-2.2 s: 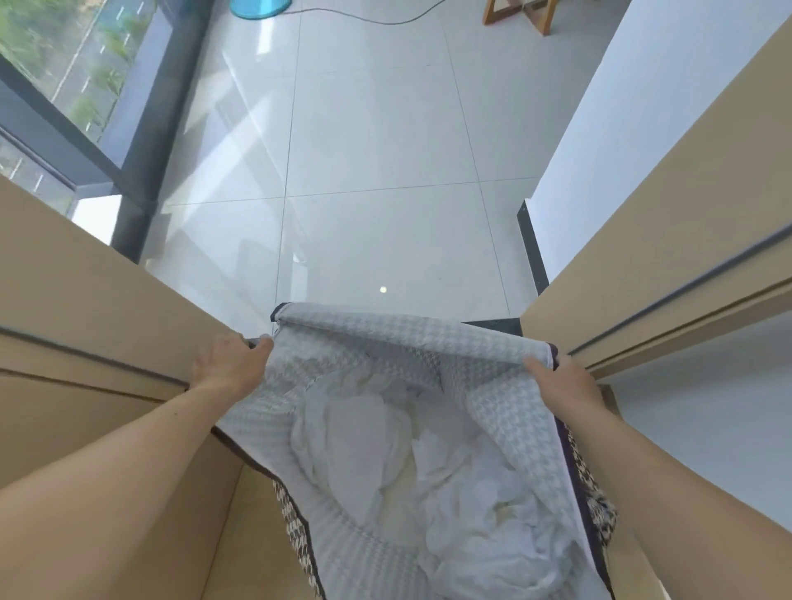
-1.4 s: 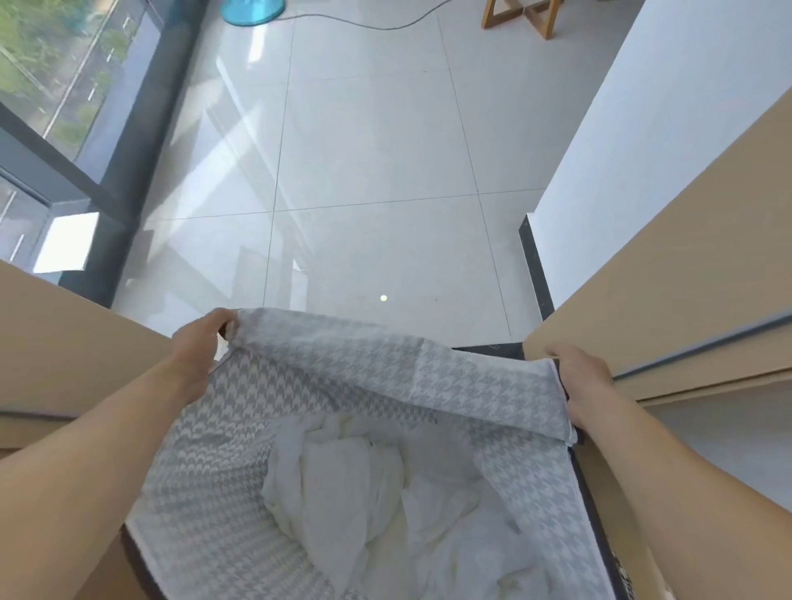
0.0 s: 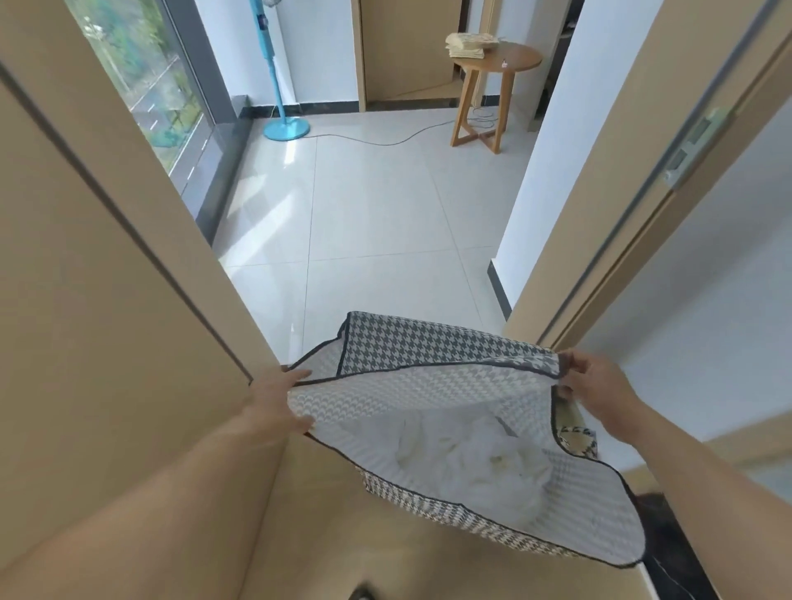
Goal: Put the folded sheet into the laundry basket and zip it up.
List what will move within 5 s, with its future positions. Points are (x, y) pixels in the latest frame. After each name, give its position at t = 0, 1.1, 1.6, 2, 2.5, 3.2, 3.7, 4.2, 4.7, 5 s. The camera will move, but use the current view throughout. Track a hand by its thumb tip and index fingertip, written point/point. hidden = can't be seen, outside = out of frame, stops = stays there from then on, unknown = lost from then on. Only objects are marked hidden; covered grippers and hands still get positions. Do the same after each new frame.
black-and-white houndstooth zippered laundry bag: (458, 433) (420, 451) (425, 393) (427, 384) (424, 381) (423, 391) (435, 398) (436, 372) (439, 390) (447, 393)
left hand: (311, 422)/(308, 379) (345, 341)/(337, 335) (371, 332)/(355, 335) (375, 323)/(361, 321) (375, 304)/(364, 307) (363, 350)/(352, 363) (373, 338)/(362, 341) (353, 309)/(349, 317) (387, 377)/(385, 387) (369, 355)/(369, 363)
right hand: (552, 378)/(545, 376) (398, 403)/(393, 396) (349, 354)/(344, 354) (359, 326)/(353, 343) (358, 333)/(348, 337) (363, 359)/(349, 359) (370, 369)/(364, 374) (408, 380)/(407, 388) (407, 400)/(403, 408) (427, 424)/(424, 431)

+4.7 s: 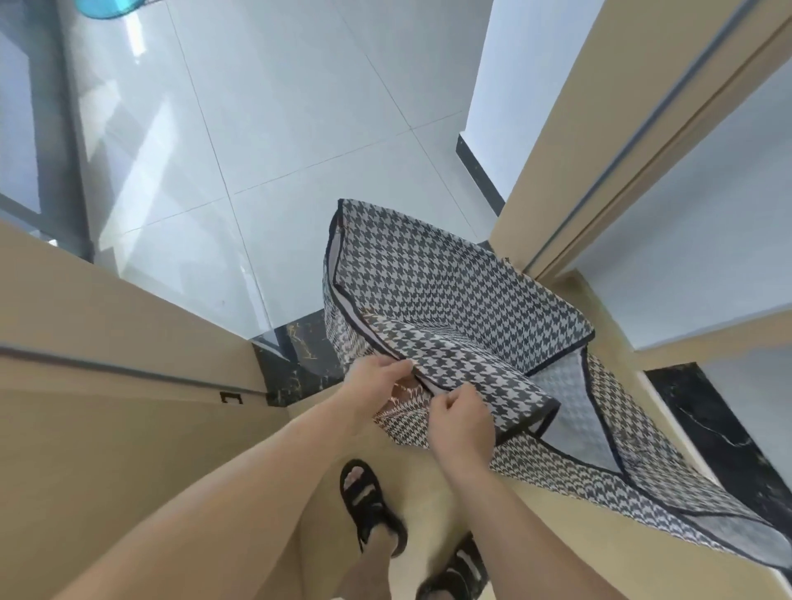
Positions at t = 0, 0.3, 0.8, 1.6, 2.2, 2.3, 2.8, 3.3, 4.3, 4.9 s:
black-and-white houndstooth zippered laundry bag: (489, 365) (504, 369) (498, 383) (461, 418) (509, 420) (525, 419) (509, 409) (503, 411) (521, 439) (512, 425)
left hand: (409, 366)/(409, 379) (373, 343)/(378, 356) (456, 440)/(449, 423) (378, 547)/(369, 552) (532, 516)/(518, 530) (553, 536)/(532, 545) (530, 505)/(525, 510) (515, 550)/(496, 538) (565, 555)/(550, 559) (552, 501)/(535, 500)
right hand: (449, 392)/(447, 405) (488, 420)/(490, 435) (467, 432)/(473, 451) (523, 512)/(532, 532) (558, 510)/(571, 528) (565, 508)/(573, 521) (550, 509)/(559, 518) (583, 499)/(593, 515) (602, 579)/(616, 584) (609, 581)/(610, 577)

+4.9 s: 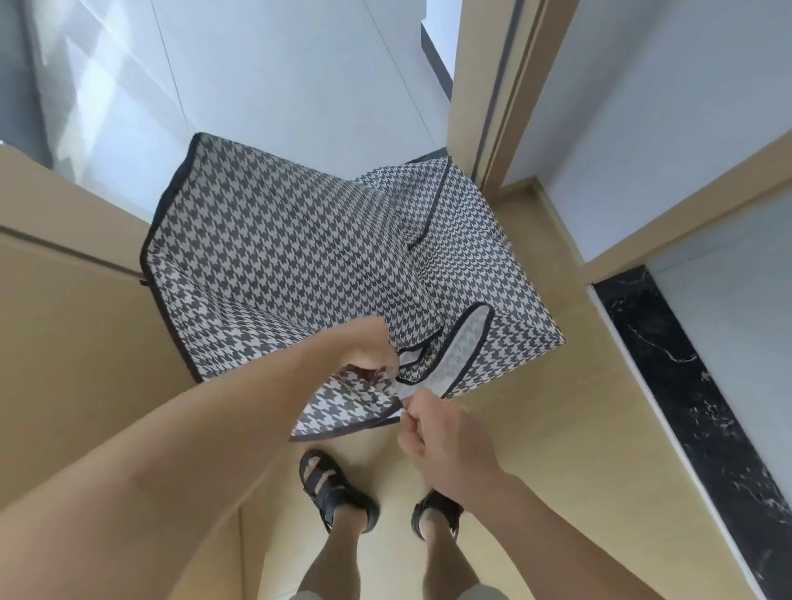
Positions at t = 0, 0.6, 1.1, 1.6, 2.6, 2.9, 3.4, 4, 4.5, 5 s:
black-and-white houndstooth zippered laundry bag: (346, 278) (358, 266) (358, 269) (342, 292) (363, 306) (383, 302) (362, 238) (402, 212) (414, 168) (406, 174)
left hand: (395, 361)/(381, 361) (399, 341)/(399, 323) (374, 382)/(363, 384) (508, 376)/(479, 366) (509, 466)/(502, 476) (513, 490)/(520, 502) (490, 292)/(440, 307) (520, 286)/(511, 311) (471, 99)/(477, 109) (441, 132)/(443, 134)
right hand: (406, 416)/(412, 415) (422, 355)/(433, 362) (504, 311)/(516, 317) (508, 343)/(518, 350) (486, 412)/(498, 405) (453, 351)/(466, 346) (422, 243)/(430, 246) (457, 97)/(446, 104) (455, 53)/(463, 57) (464, 54)/(464, 54)

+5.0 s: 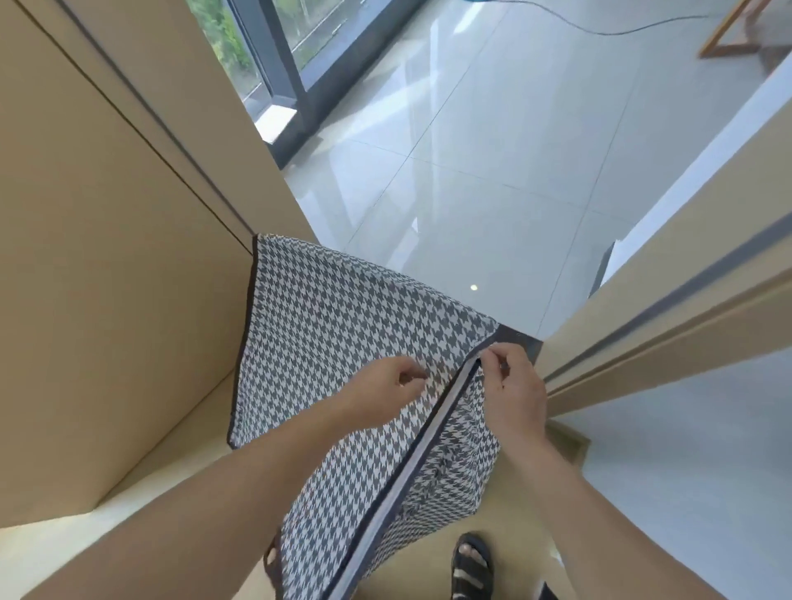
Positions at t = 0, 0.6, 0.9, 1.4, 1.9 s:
black-and-white houndstooth zippered laundry bag: (365, 390) (333, 394) (334, 408) (318, 376) (321, 345)
left hand: (424, 382)/(428, 383) (255, 348)/(250, 339) (259, 354)/(244, 343) (246, 273)/(251, 286) (225, 249)/(232, 256)
right hand: (487, 352)/(482, 354) (414, 420)/(456, 426) (408, 458)/(437, 481) (427, 424)/(426, 432) (465, 358)/(472, 366)

